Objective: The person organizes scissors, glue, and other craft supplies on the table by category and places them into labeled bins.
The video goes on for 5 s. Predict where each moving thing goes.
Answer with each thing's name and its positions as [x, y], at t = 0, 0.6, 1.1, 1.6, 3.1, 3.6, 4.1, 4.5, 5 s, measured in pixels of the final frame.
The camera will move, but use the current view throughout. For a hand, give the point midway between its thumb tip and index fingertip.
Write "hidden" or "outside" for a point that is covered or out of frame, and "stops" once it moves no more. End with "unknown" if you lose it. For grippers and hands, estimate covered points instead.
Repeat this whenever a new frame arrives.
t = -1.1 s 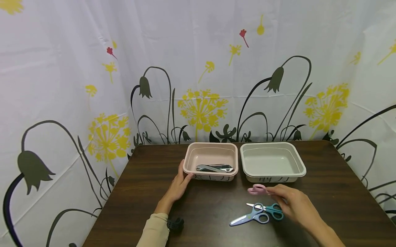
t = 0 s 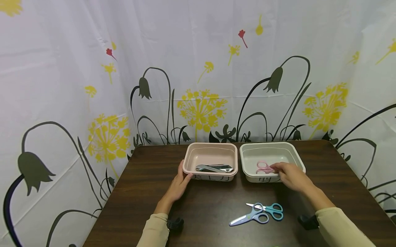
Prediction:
lime green scissors: hidden hidden hidden hidden hidden hidden hidden [254, 233] [266, 188]

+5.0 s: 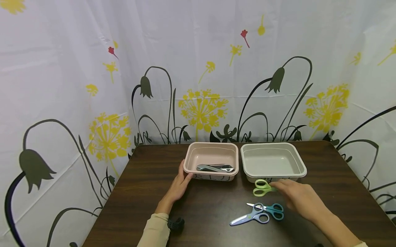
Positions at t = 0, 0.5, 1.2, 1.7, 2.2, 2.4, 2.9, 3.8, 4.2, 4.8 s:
lime green scissors: [267, 188] [272, 169] [268, 169] [267, 170] [265, 173] stops
right hand: [267, 187] [271, 168] [268, 168] [261, 168] [260, 171] [261, 171] [264, 170] [250, 190] [239, 215] [239, 217]

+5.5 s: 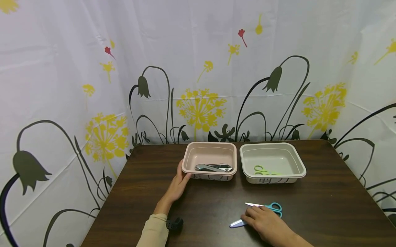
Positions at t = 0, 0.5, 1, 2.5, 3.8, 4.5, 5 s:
light blue scissors with blade cover: [246, 221] [246, 232] [247, 228] [271, 173] hidden [279, 174] [279, 174]
right hand: [238, 218] [234, 234] [238, 224] [260, 169] [265, 167] [255, 201] [254, 208]

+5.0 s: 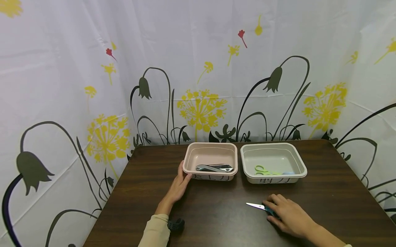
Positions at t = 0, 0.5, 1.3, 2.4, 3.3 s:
teal-handled scissors: [266, 209] [266, 214] [264, 223] [276, 173] hidden
right hand: [255, 208] [255, 212] [255, 221] [268, 172] unknown

